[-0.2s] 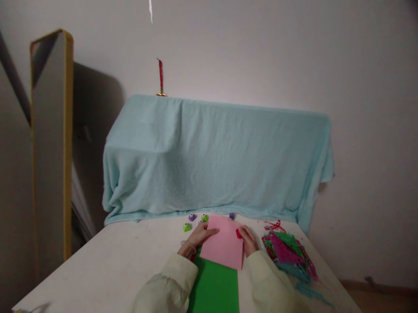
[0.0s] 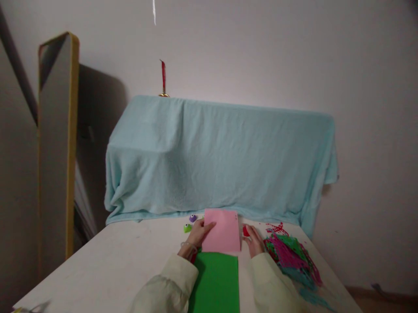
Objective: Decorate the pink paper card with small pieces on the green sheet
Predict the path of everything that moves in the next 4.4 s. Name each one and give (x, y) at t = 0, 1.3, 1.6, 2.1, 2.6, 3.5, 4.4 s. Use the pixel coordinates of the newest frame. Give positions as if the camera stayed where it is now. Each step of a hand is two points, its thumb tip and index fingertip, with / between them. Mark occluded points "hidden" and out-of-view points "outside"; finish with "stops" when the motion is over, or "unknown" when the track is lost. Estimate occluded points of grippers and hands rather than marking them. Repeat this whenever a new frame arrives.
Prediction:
right hand: (248, 227)/(246, 226) (245, 226)/(243, 229) (246, 226)/(243, 230) (241, 228)/(240, 228) (238, 231)/(238, 231) (235, 233)/(237, 234) (236, 233)/(239, 235)

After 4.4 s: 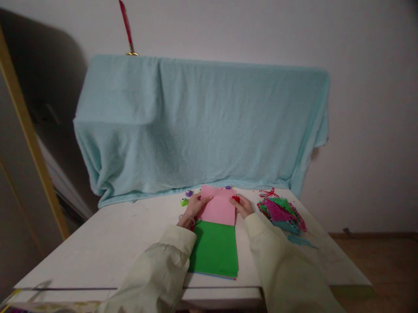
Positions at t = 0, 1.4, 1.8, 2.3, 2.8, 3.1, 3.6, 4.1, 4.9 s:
small red craft punch: (236, 199) (237, 200) (235, 200) (237, 199) (239, 201) (244, 203) (242, 208) stops
right hand: (231, 199)/(234, 201) (232, 200)/(231, 200) (230, 200)/(231, 199) (231, 199)/(231, 198) (238, 194)/(236, 195) (242, 195)/(241, 195) (236, 200)/(236, 204) (235, 199)/(235, 199) (237, 198)/(235, 197)

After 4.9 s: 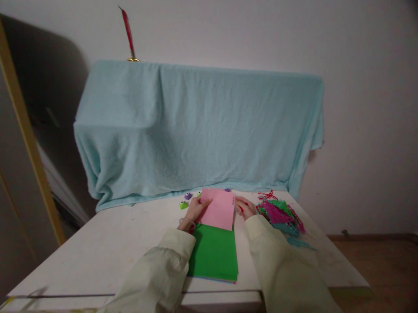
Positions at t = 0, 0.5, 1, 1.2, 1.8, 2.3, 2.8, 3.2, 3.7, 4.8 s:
small red craft punch: (242, 209) (243, 207) (245, 200) (244, 200) (243, 199) (244, 198) (239, 200) (236, 204) stops
right hand: (236, 200)/(234, 200) (238, 198)/(239, 195) (239, 198)/(242, 195) (239, 197)/(240, 195) (237, 200)/(241, 195) (239, 195)/(239, 195) (234, 197)/(233, 198) stops

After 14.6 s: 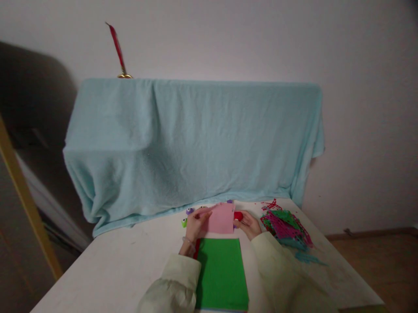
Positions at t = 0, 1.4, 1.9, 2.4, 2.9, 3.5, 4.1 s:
pink paper sheet: (218, 218) (218, 219) (221, 222) (219, 224) stops
left hand: (209, 213)/(210, 211) (206, 219)/(211, 211) (215, 216)/(214, 217) (214, 217)/(212, 221) (215, 217)/(213, 222) stops

